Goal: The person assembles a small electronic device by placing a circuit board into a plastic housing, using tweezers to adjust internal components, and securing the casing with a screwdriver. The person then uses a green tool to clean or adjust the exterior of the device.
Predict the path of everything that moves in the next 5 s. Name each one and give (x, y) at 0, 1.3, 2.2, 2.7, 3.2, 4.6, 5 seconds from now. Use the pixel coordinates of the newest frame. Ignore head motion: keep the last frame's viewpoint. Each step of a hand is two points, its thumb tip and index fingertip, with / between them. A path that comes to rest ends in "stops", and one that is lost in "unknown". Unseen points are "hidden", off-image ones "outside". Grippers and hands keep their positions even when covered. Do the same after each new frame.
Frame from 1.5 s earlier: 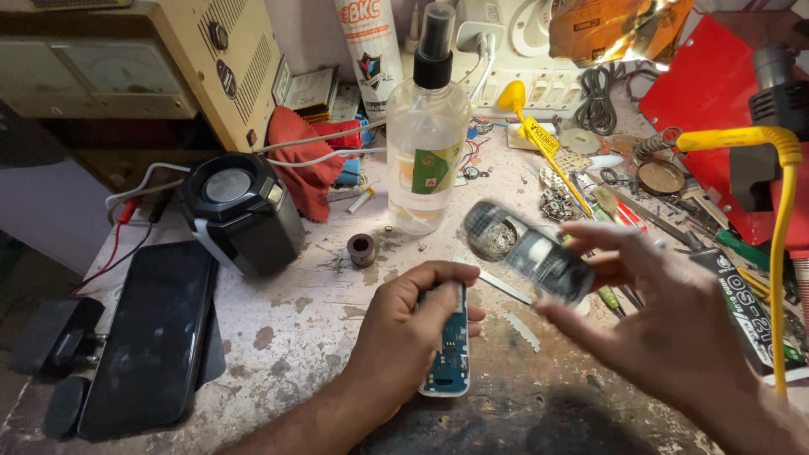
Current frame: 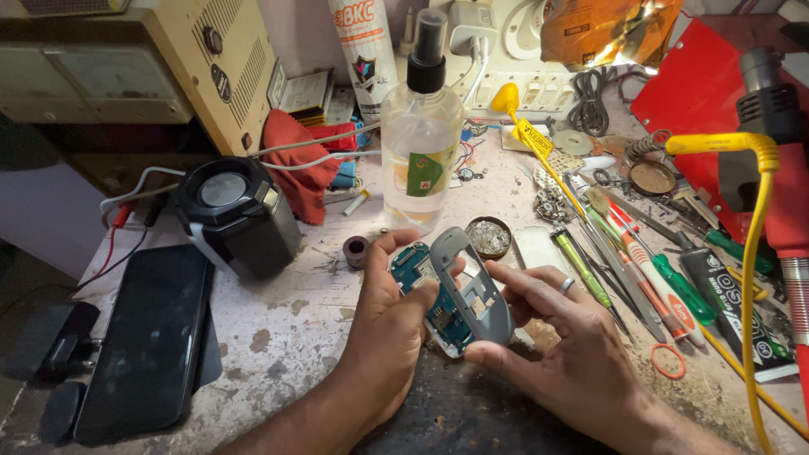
small phone body with blue circuit board: (427, 293) (445, 302) (477, 293) (480, 293) (480, 301) (499, 305) (494, 280)
grey plastic phone housing: (471, 288) (455, 296) (481, 290) (481, 291) (480, 310) (499, 311) (495, 288)
left hand: (433, 284)/(419, 238) (450, 298)/(449, 234) (465, 291)/(474, 252) (447, 270)/(475, 270) (479, 310)/(483, 297) (496, 322)/(498, 288) (486, 312)/(489, 267)
right hand: (473, 355)/(489, 261) (461, 363)/(475, 272) (489, 331)/(510, 266) (527, 304)/(502, 282) (514, 317)/(505, 288) (516, 323)/(518, 294) (549, 283)/(535, 262)

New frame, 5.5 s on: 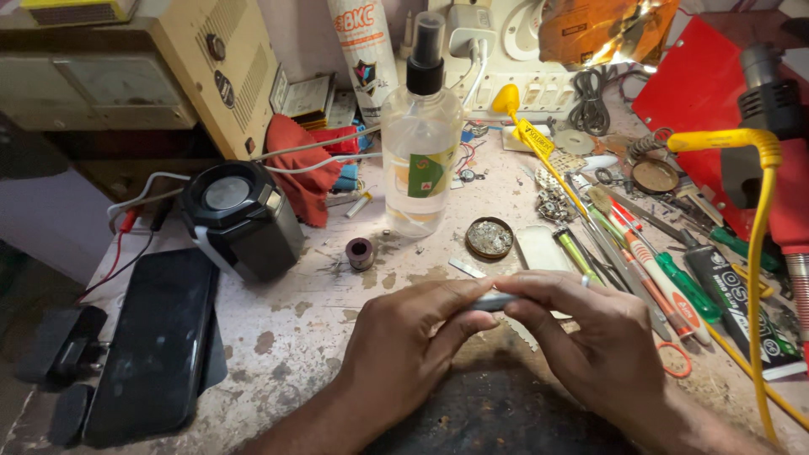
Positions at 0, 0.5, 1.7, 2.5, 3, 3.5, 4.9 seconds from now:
small phone body with blue circuit board: (493, 298) (483, 308) (421, 286) (450, 293) (445, 332) (447, 335) (474, 360)
grey plastic phone housing: (493, 305) (483, 309) (422, 284) (451, 291) (446, 331) (449, 333) (475, 360)
green precision screwdriver: (580, 263) (580, 263) (580, 263) (580, 263) (580, 263) (604, 266) (500, 282)
left hand: (489, 321)/(489, 283) (469, 297)/(476, 291) (426, 259)/(399, 224) (455, 307)/(424, 224) (474, 310)/(459, 256) (472, 313)/(459, 272) (499, 353)/(493, 298)
right hand: (517, 306)/(510, 282) (515, 301)/(508, 292) (545, 289)/(542, 271) (595, 271)/(576, 262) (595, 270)/(601, 263) (595, 279)/(598, 252) (509, 302)/(500, 302)

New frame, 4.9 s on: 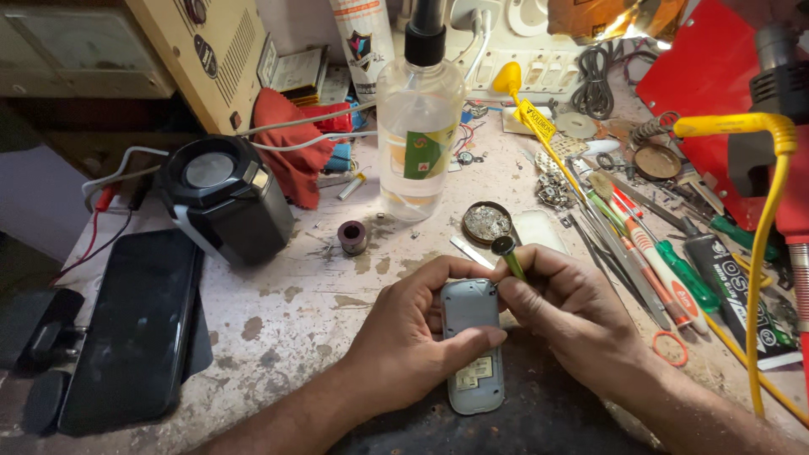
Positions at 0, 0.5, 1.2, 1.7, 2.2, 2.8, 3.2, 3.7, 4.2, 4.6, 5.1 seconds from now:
small phone body with blue circuit board: (471, 346) (468, 348) (467, 358) (466, 359) (466, 361) (464, 363) (462, 363) (466, 362) (459, 334) (433, 291) (423, 304)
grey plastic phone housing: (473, 346) (470, 348) (468, 358) (467, 359) (468, 361) (465, 363) (464, 363) (467, 362) (460, 334) (433, 290) (424, 303)
green precision screwdriver: (513, 264) (506, 275) (602, 232) (575, 278) (571, 280) (565, 282) (553, 291) (553, 295) (535, 258) (508, 209) (510, 223)
left hand: (498, 339)/(492, 282) (496, 337)/(484, 281) (489, 330)/(488, 293) (490, 331)/(495, 293) (491, 333)/(496, 294) (491, 335)/(495, 296) (489, 334)/(490, 299) (491, 336)/(493, 299) (482, 299)/(460, 269) (455, 257)/(449, 222) (454, 268)/(453, 235)
right hand: (508, 287)/(498, 287) (504, 297)/(496, 281) (586, 251)/(606, 212) (559, 292)/(651, 252) (554, 293)/(643, 255) (550, 293)/(639, 258) (541, 303)/(620, 269) (534, 306)/(627, 277) (565, 256)/(613, 229) (537, 211)/(579, 177) (479, 236)/(547, 185)

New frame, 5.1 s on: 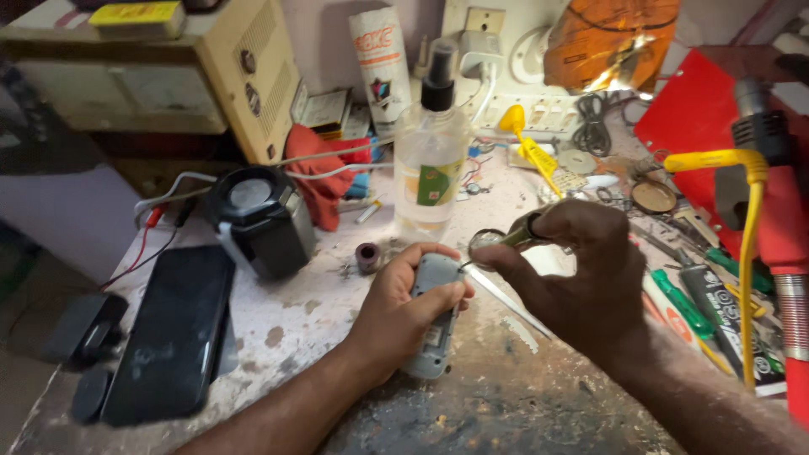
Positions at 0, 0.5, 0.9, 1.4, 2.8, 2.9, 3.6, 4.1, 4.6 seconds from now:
small phone body with blue circuit board: (431, 317) (428, 314) (425, 317) (425, 319) (454, 319) stops
grey plastic phone housing: (432, 316) (430, 314) (427, 317) (426, 318) (455, 318) (456, 317) (461, 317) stops
green precision screwdriver: (506, 243) (507, 243) (497, 254) (491, 254) (574, 286) (574, 287) (525, 270) (529, 261) (560, 220)
left hand: (460, 285)/(460, 256) (454, 286)/(455, 258) (454, 286)/(455, 257) (451, 289)/(451, 261) (472, 297)/(463, 266) (476, 300)/(465, 266) (481, 309)/(489, 276) (480, 315)/(486, 277) (475, 302)/(480, 265)
right hand: (482, 256)/(539, 213) (486, 266)/(541, 224) (485, 273)/(531, 243) (478, 278)/(527, 245) (554, 313)/(569, 308) (551, 315)/(559, 304) (503, 280)/(492, 269) (494, 287)/(492, 278) (547, 230)/(577, 191)

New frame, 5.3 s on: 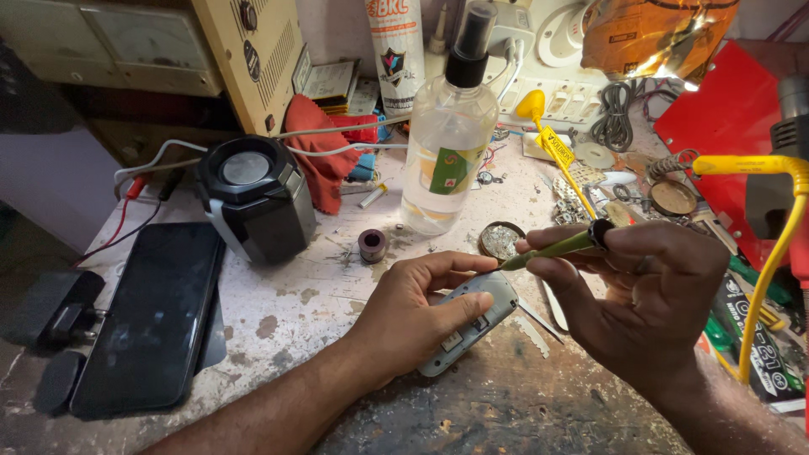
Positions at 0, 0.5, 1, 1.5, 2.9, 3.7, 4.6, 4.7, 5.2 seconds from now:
small phone body with blue circuit board: (466, 325) (466, 325) (465, 324) (464, 322) (462, 324) (469, 320) (462, 295) stops
grey plastic phone housing: (468, 325) (467, 325) (467, 324) (465, 322) (464, 324) (471, 319) (463, 294) stops
green precision screwdriver: (556, 248) (551, 249) (545, 254) (536, 250) (531, 262) (594, 211) (571, 299) stops
left hand: (488, 302)/(496, 268) (489, 301)/(495, 266) (488, 306)/(489, 266) (484, 302)/(487, 266) (484, 307)/(464, 256) (490, 299)/(475, 254) (483, 307)/(473, 255) (480, 307)/(470, 260) (486, 309)/(478, 266)
right hand: (540, 267)/(621, 232) (541, 270)/(613, 233) (527, 279)/(609, 241) (514, 275)/(591, 234) (513, 285)/(574, 251) (579, 238)/(570, 212) (567, 324)/(580, 317) (564, 323)/(569, 312) (565, 322)/(583, 312)

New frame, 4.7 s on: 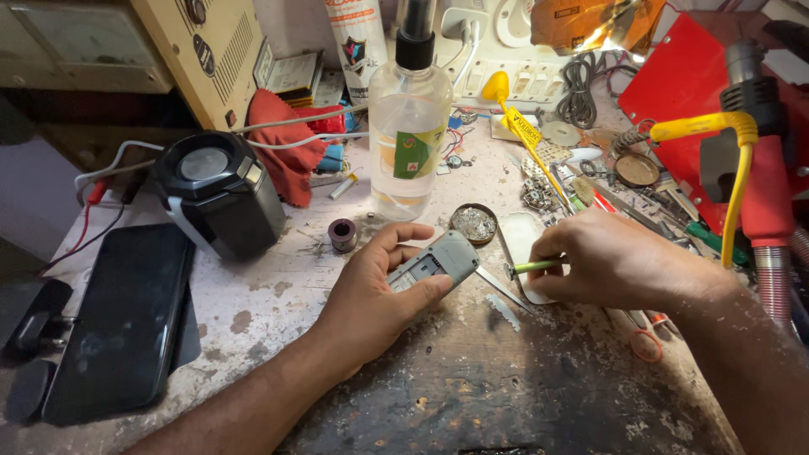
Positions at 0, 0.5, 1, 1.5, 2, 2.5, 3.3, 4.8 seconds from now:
small phone body with blue circuit board: (427, 272) (431, 277) (436, 281) (441, 290) (439, 297) (435, 297) stops
grey plastic phone housing: (429, 270) (432, 275) (437, 280) (442, 289) (440, 297) (436, 297) stops
green precision screwdriver: (536, 265) (534, 271) (526, 261) (524, 221) (492, 250) (487, 239) (474, 275) (466, 255)
left hand: (443, 283)/(433, 238) (450, 284)/(441, 244) (451, 283)/(452, 249) (457, 294)/(458, 263) (459, 305)/(462, 269) (458, 301)/(458, 262) (441, 289)/(450, 258) (443, 294)/(442, 251)
right hand: (527, 291)/(532, 281) (529, 291)/(546, 281) (530, 267)/(546, 267) (509, 233)/(522, 234) (475, 278)/(485, 276) (477, 272)/(475, 256) (468, 290)/(458, 268) (455, 277)/(453, 264)

